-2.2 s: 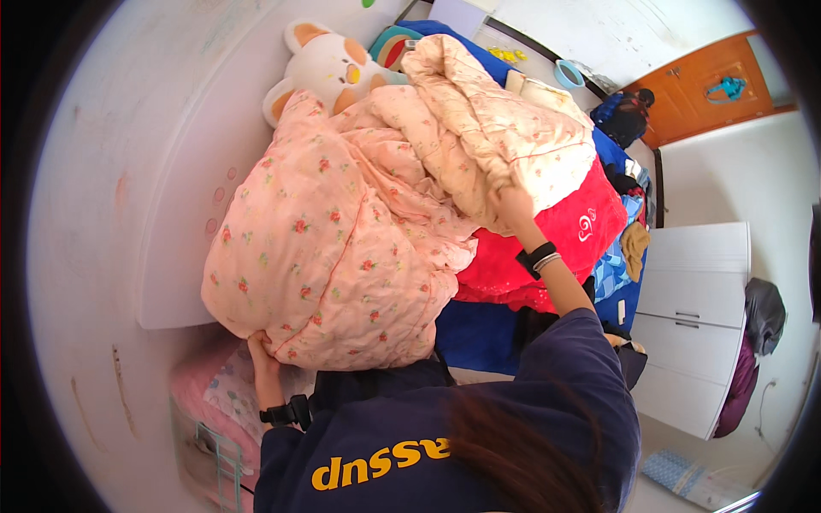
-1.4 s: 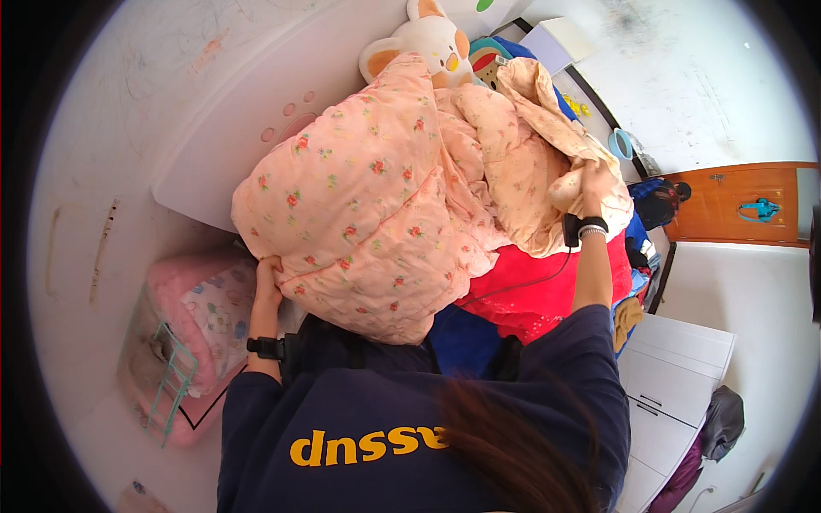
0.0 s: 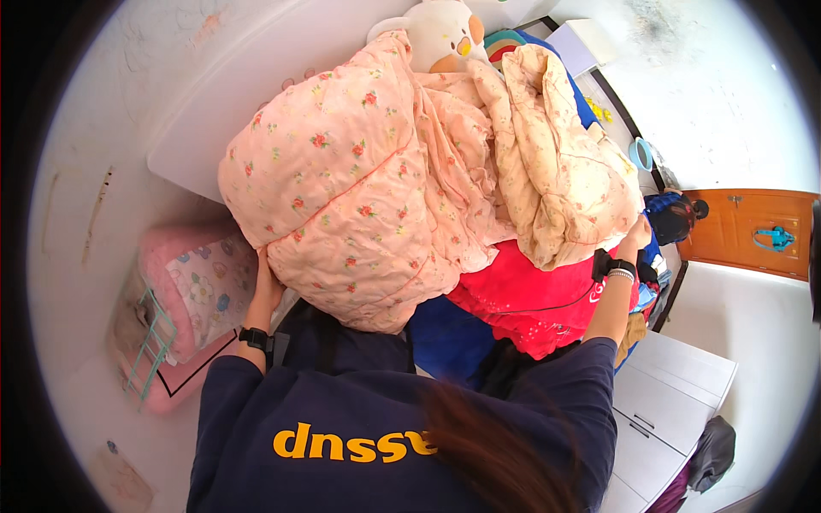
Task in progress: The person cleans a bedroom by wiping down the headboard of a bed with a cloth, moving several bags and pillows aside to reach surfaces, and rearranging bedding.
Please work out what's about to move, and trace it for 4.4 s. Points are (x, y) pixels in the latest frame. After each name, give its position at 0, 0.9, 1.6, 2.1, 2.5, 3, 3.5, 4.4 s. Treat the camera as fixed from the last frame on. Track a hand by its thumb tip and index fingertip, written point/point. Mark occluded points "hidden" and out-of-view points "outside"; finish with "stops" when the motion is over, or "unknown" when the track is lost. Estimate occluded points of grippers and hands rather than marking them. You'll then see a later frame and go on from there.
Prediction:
pink floral quilt: (417, 180) (401, 173) (427, 234) (464, 289) (500, 251) (487, 248) (474, 261) (499, 257)
left hand: (261, 243)/(279, 240) (286, 243)/(301, 242) (203, 203)/(233, 194) (454, 257)/(491, 188) (581, 274)/(566, 257) (557, 285)/(550, 293) (374, 234)/(362, 235) (382, 245)/(387, 252)
right hand: (641, 212)/(639, 218) (599, 212)/(581, 211) (643, 261)/(634, 268) (495, 354)/(498, 349) (526, 376)/(522, 370) (538, 308)/(579, 311) (539, 306)/(556, 300) (550, 317)/(557, 312)

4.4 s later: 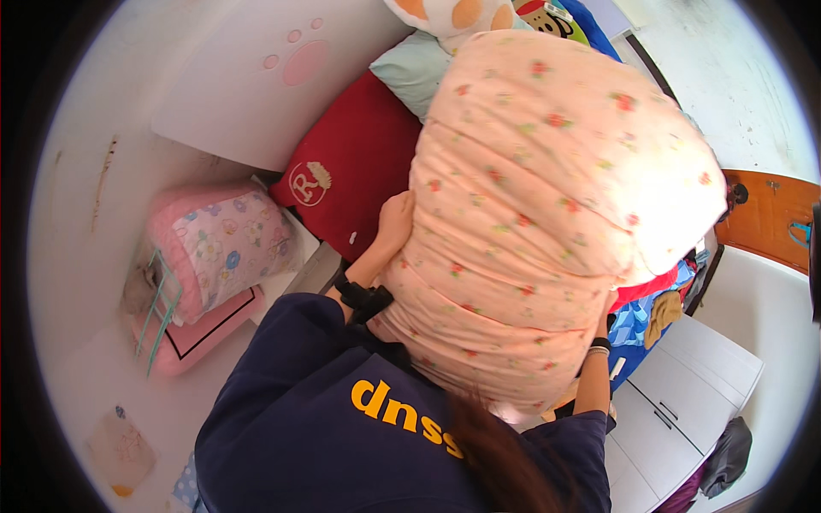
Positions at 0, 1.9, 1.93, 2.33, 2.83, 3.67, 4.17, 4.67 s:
pink floral quilt: (539, 212) (393, 159) (392, 161) (400, 155) (391, 173) (381, 189) (454, 184) (402, 223)
left hand: (409, 189)/(416, 199) (452, 67)/(451, 33) (453, 66)/(453, 32) (406, 80)/(414, 41) (300, 203)/(277, 163) (255, 231)/(247, 213) (405, 274)/(400, 237) (385, 297)/(373, 254)
right hand: (589, 284)/(596, 280) (470, 125)/(515, 106) (472, 125)/(517, 106) (490, 120)/(537, 103) (512, 127)/(559, 106) (516, 218)/(556, 214) (515, 241)/(502, 230) (502, 293)/(498, 285)

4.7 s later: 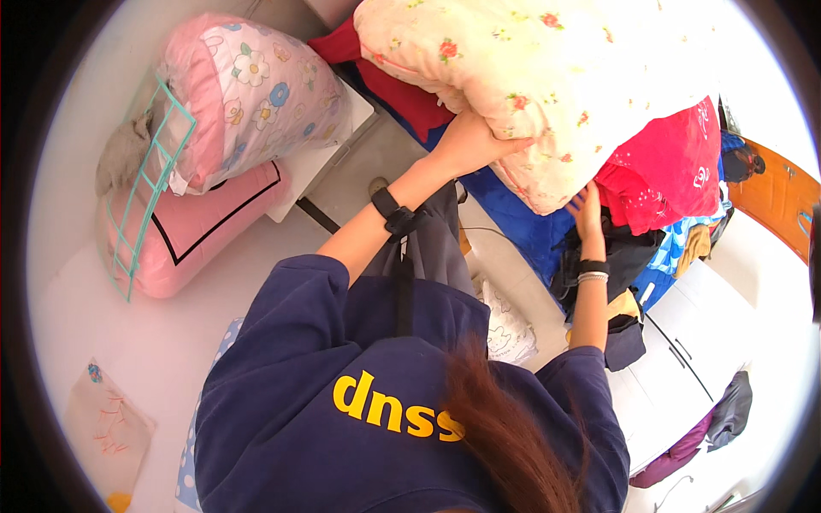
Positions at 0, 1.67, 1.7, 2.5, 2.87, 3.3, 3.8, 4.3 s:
pink floral quilt: (539, 71) (568, 95) (565, 94) (547, 82) stops
mustard brown tote bag: (464, 244) (464, 244) (464, 244) (464, 244) (464, 244) (464, 244) (461, 225) (462, 232)
left hand: (528, 139)/(512, 92) (467, 46)/(470, 42) (464, 47)/(468, 36) (410, 153)/(411, 149) (380, 170)/(379, 163) (361, 174)/(359, 161) (366, 181)/(367, 171) (378, 181)/(380, 173)
right hand: (591, 179)/(579, 174) (528, 164)/(536, 149) (528, 165)/(535, 150) (503, 218)/(492, 218) (472, 220)/(469, 226) (460, 218)/(461, 223) (446, 213)/(449, 210) (443, 226)/(445, 225)

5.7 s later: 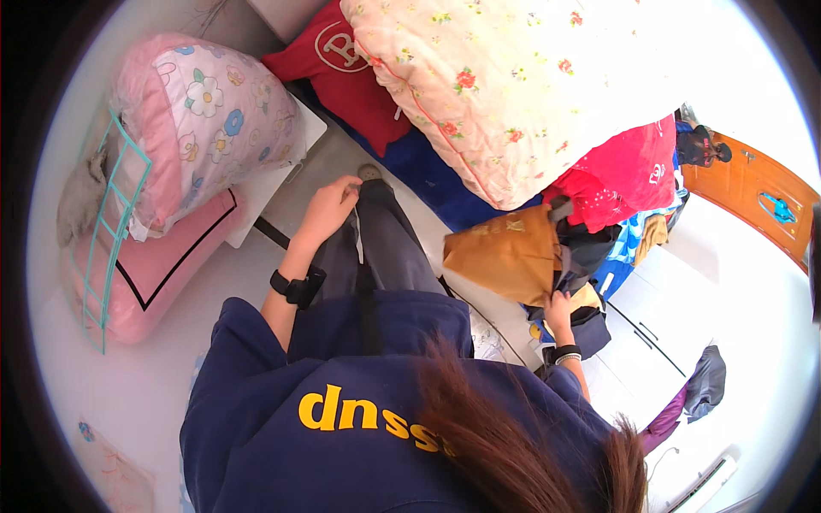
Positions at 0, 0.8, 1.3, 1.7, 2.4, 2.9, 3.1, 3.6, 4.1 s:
mustard brown tote bag: (513, 254) (546, 221) (549, 220) (523, 206) stops
grey cleaning cloth: (80, 199) (80, 199) (80, 199) (80, 199) (80, 199) (80, 199) (80, 199) (104, 165) (133, 328)
left hand: (356, 196)/(357, 184) (349, 204)/(350, 193) (382, 208)/(381, 198) (380, 209)/(378, 198) (385, 232)/(381, 221) (222, 242)/(209, 230) (123, 228)/(108, 227) (86, 187)/(80, 193) (102, 372)/(88, 347)
right hand: (545, 294)/(549, 297) (550, 212)/(562, 218) (555, 169)/(554, 167) (532, 143)/(534, 129) (559, 151)/(564, 149) (566, 154)/(574, 144) (573, 160)/(577, 147) (576, 171)/(576, 153) (531, 186)/(522, 173)

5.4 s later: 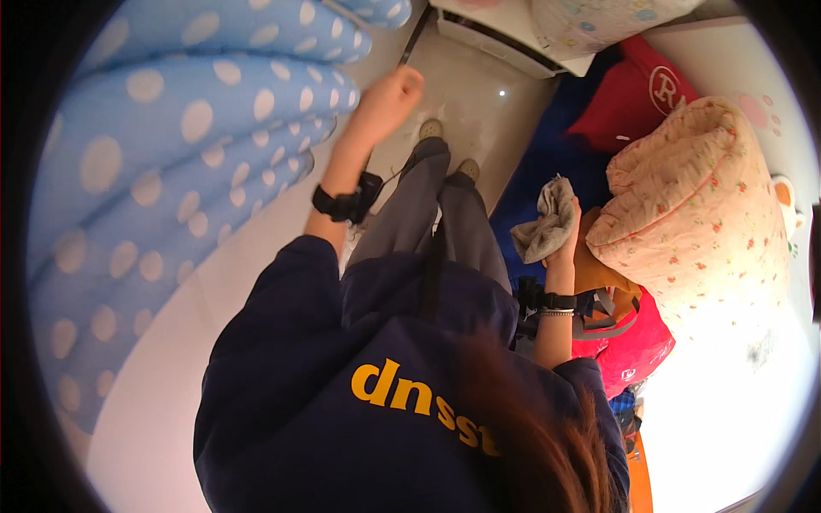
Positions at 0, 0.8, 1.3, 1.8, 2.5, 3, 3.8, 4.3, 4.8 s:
grey cleaning cloth: (545, 223) (525, 232) (507, 228) (486, 228) (489, 237) (485, 248) (494, 243) (503, 191) (526, 127)
left hand: (421, 93)/(421, 84) (353, 186)/(354, 181) (369, 219)/(370, 214) (367, 208)/(368, 204) (350, 243)/(351, 239) (351, 255)/(351, 252) (374, 213)/(376, 209) (423, 138)/(427, 133) (446, 84)/(450, 81)
right hand: (575, 198)/(559, 192) (529, 210)/(525, 217) (512, 209)/(518, 213) (487, 209)/(494, 211) (486, 223)/(496, 219) (481, 232)/(494, 228) (498, 226)/(509, 228) (512, 173)/(518, 178) (538, 114)/(544, 123)

